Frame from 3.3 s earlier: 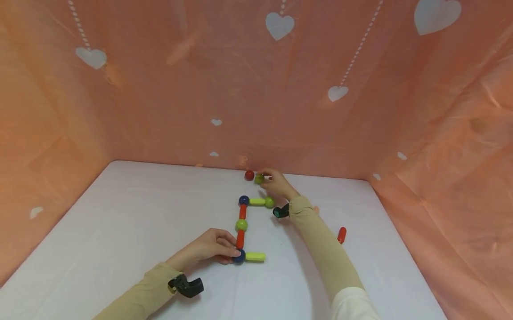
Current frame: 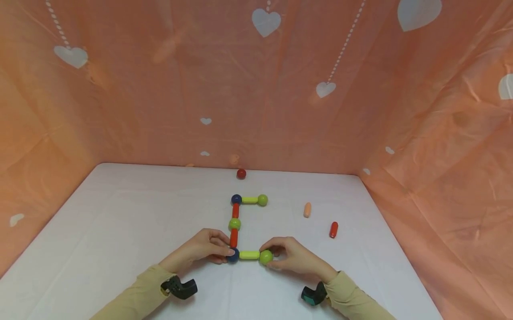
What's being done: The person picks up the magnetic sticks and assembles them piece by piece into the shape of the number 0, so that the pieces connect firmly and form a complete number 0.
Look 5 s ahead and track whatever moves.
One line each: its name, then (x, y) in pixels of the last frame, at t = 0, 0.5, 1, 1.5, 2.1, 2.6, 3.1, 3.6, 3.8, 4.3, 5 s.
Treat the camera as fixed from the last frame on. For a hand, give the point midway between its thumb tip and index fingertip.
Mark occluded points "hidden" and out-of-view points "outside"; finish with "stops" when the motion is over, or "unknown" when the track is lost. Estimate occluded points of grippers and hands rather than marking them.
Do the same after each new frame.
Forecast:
red magnetic stick: (333, 230) (333, 230) (333, 230) (333, 230) (333, 230) (333, 230) (331, 230) (327, 230) (326, 227) (300, 221) (268, 232)
right hand: (260, 259) (260, 257) (262, 255) (273, 242) (331, 217) (332, 223) (326, 224) (322, 223) (321, 221) (297, 217) (264, 227)

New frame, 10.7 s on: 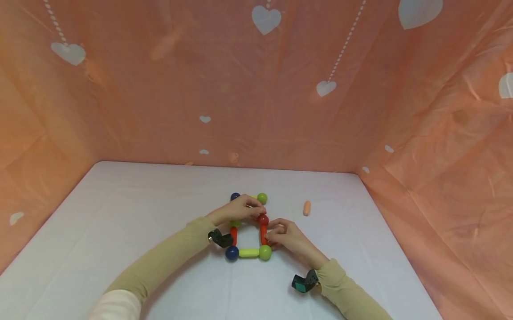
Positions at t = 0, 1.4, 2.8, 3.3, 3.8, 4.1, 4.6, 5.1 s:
peach magnetic stick: (306, 208) (306, 208) (305, 209) (303, 208) (302, 206) (303, 206) (285, 203) (267, 205)
left hand: (262, 213) (226, 217) (230, 221) stops
right hand: (263, 232) (261, 225) (305, 206) (301, 205) (300, 206) (299, 204) (283, 202) (265, 201)

